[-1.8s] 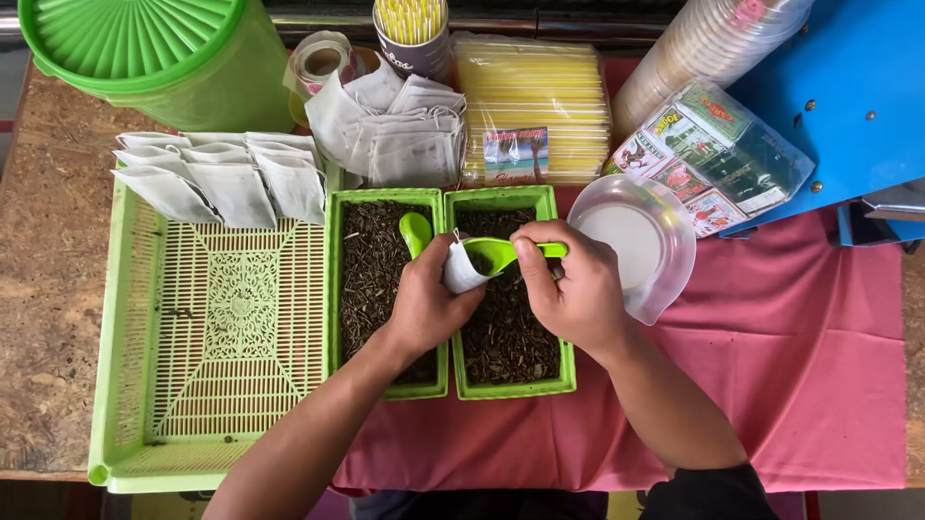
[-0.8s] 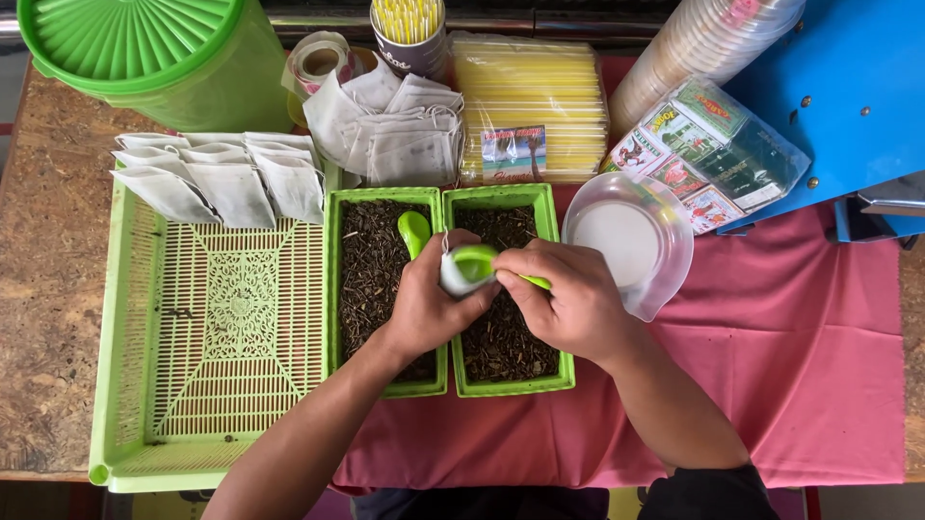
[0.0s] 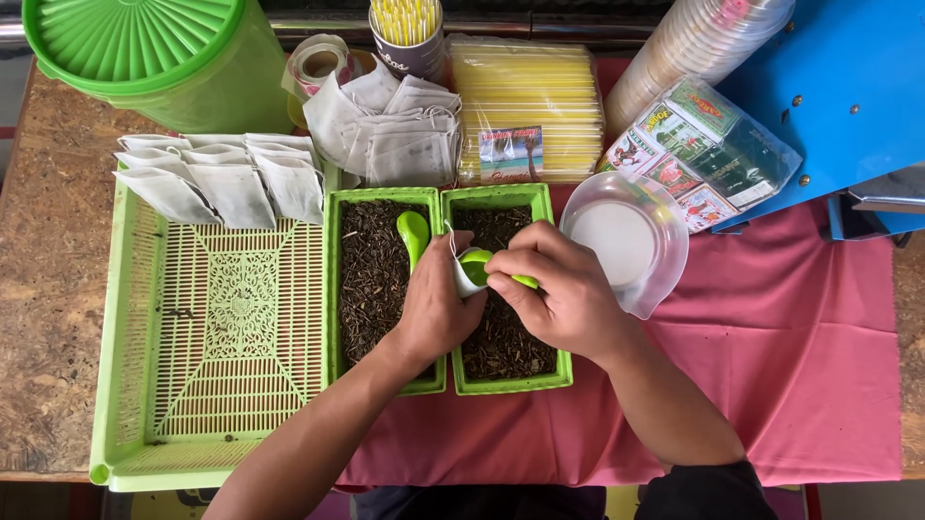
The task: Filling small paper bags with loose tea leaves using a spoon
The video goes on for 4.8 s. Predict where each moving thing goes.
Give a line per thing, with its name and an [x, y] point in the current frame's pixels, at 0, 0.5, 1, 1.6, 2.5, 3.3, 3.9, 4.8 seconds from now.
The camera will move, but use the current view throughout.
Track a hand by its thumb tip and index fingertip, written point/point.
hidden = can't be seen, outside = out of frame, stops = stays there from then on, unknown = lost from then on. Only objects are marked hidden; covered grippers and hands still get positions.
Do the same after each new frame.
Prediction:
white paper tea bag: [467, 276] [462, 274] [467, 264] [457, 260] [441, 252] stops
green plastic spoon: [493, 270] [496, 258] [498, 256] [538, 231] [502, 255] [506, 211] [492, 219] [496, 215]
left hand: [480, 276]/[468, 234] [478, 278]/[457, 243] [480, 277]/[463, 227] [464, 268]/[451, 239] [453, 258]/[439, 232] [457, 263]/[443, 230] [456, 258]/[442, 230] [459, 262]/[440, 223]
right hand: [493, 271]/[484, 270] [487, 252]/[482, 245] [493, 246]/[492, 247] [537, 216]/[528, 206] [507, 245]/[496, 241] [515, 218]/[499, 206] [506, 240]/[483, 218] [511, 231]/[494, 207]

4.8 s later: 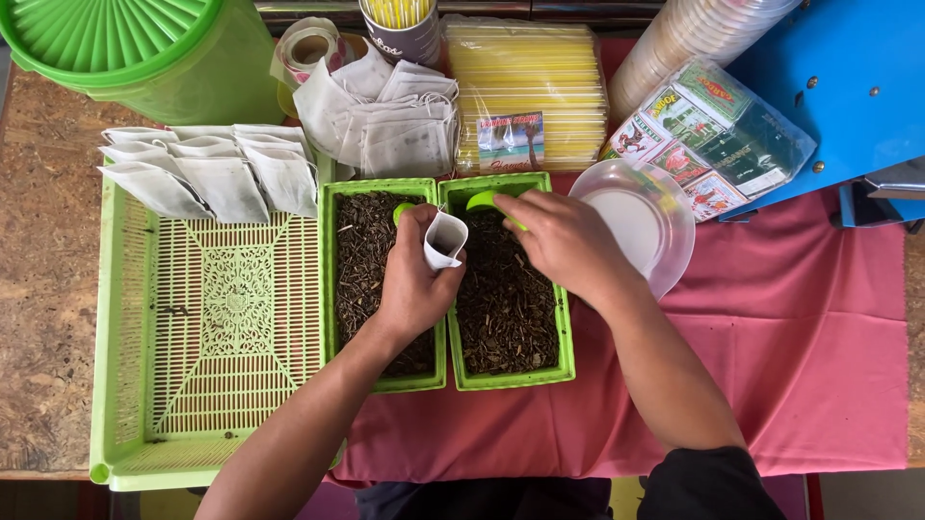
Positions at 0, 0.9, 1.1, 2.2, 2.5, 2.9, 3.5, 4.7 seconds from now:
green plastic spoon: [496, 207] [495, 223] [498, 227] [527, 212] [532, 208] [538, 204] [544, 203] [548, 191]
right hand: [511, 223]/[493, 198] [498, 227]/[498, 220] [498, 231]/[497, 223] [529, 196]/[524, 203] [539, 187]/[535, 196] [556, 175]/[552, 191] [564, 172]/[554, 195] [564, 146]/[548, 168]

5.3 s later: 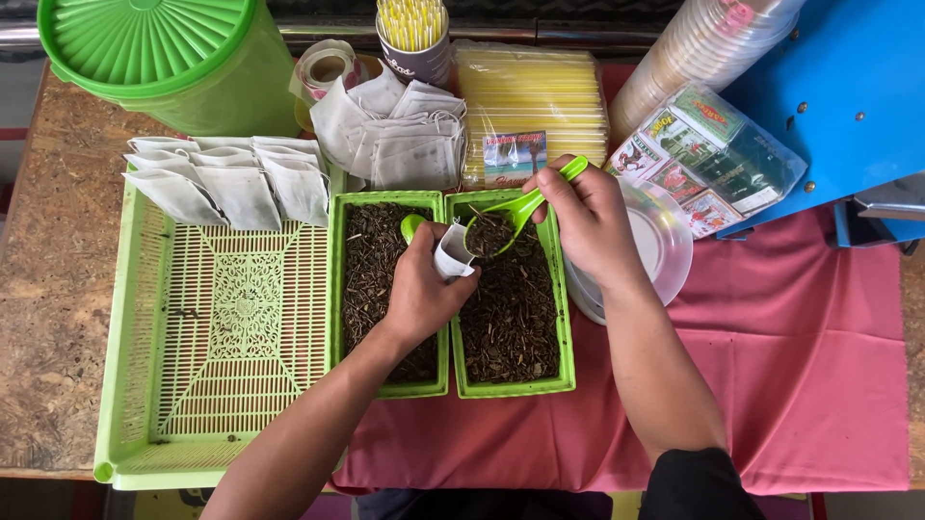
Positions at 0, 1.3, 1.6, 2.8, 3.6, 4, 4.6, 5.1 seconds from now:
green plastic spoon: [522, 207] [501, 219] [503, 220] [469, 219] [486, 215] [478, 217] [465, 214] [466, 224]
left hand: [476, 274]/[452, 240] [469, 272]/[431, 213] [476, 272]/[440, 214] [464, 273]/[441, 229] [466, 271]/[448, 242] [460, 273]/[444, 238] stops
right hand: [544, 170]/[527, 191] [501, 208]/[494, 215] [493, 214]/[486, 221] [469, 233]/[461, 230] [487, 227]/[478, 228] [485, 226]/[478, 225] [490, 221]/[481, 221] [487, 227]/[480, 230]

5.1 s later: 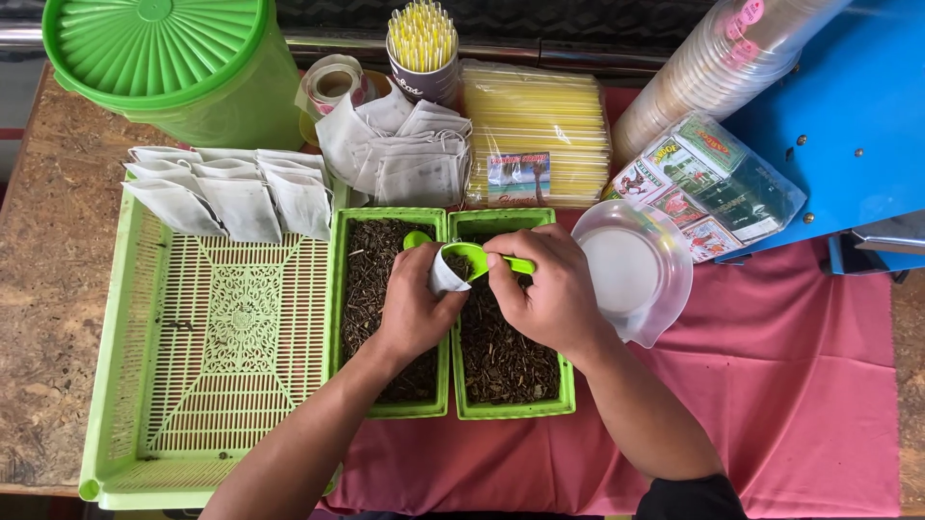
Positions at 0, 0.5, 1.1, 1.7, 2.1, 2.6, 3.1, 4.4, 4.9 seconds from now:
white paper tea bag: [447, 274] [448, 275] [445, 274] [451, 267] [449, 266] [440, 271] [469, 268] [451, 261] [448, 255]
green plastic spoon: [487, 261] [490, 258] [490, 258] [534, 234] [513, 237] [512, 245] stops
left hand: [459, 289]/[452, 258] [458, 286]/[452, 258] [459, 280]/[451, 263] [461, 278]/[453, 256] [458, 276]/[451, 258] [457, 279]/[445, 258] [489, 297]/[459, 248] [466, 278]/[454, 254] [462, 274]/[449, 253]
right hand: [495, 250]/[487, 253] [501, 248]/[493, 248] [500, 250]/[491, 248] [544, 223]/[532, 216] [544, 213]/[545, 201] [446, 290]/[434, 260] [500, 260]/[486, 257] [503, 292]/[499, 188] [514, 257]/[507, 215]

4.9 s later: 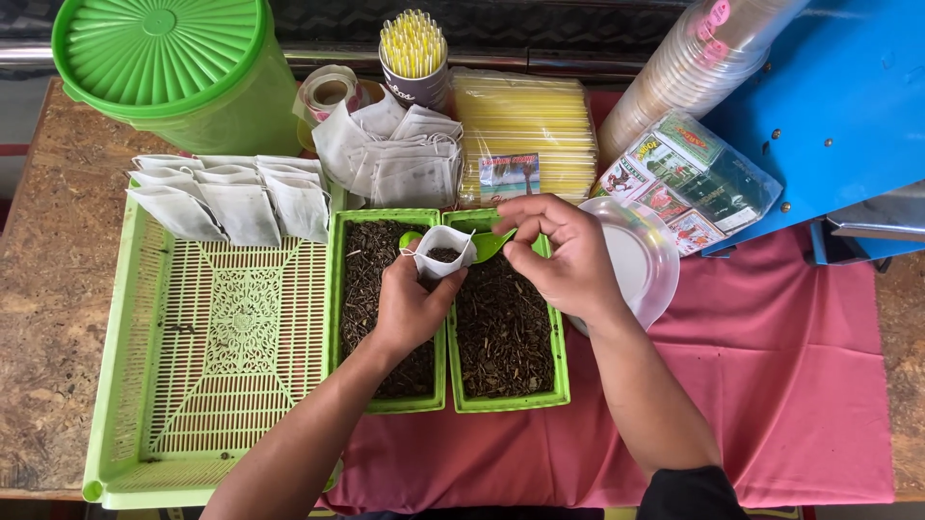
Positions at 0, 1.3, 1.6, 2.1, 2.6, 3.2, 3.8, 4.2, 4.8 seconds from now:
white paper tea bag: [444, 253] [458, 249] [455, 247] [461, 253] [463, 255] [468, 250] [467, 237] [452, 242] [440, 252]
left hand: [457, 271]/[444, 251] [467, 268]/[448, 270] [467, 267]/[446, 270] [464, 272]/[449, 277] [463, 268]/[460, 280] [476, 278]/[470, 288] [469, 271]/[463, 269] [479, 296]/[467, 259] [481, 278]/[474, 287]
right hand: [505, 250]/[497, 209] [497, 246]/[488, 203] [487, 290]/[509, 163] [478, 257]/[473, 245] [482, 252]/[473, 240] [475, 256]/[469, 236] [470, 252]/[473, 240] [450, 285]/[456, 250] [470, 248]/[471, 247]

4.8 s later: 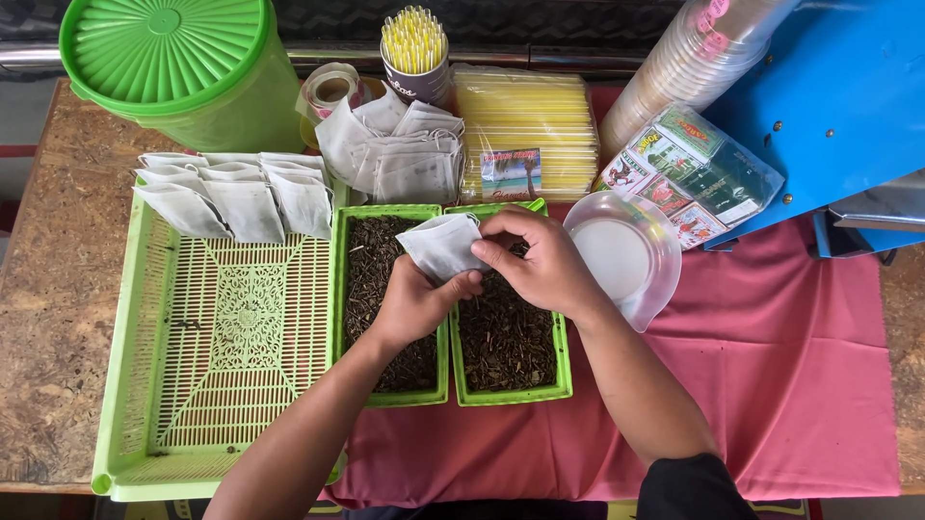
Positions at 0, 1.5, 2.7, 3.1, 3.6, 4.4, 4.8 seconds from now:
white paper tea bag: [442, 247] [574, 273] [572, 259] [571, 258] [572, 264] [570, 258] [568, 254]
left hand: [483, 273]/[477, 282] [606, 295]/[602, 280] [601, 279]/[592, 276] [596, 279]/[586, 275] stops
right hand: [473, 243]/[473, 241] [634, 278]/[636, 254] [628, 317]/[652, 303] [619, 324]/[649, 291] [622, 324]/[638, 292] [676, 263]/[681, 258] [653, 253]/[649, 254]

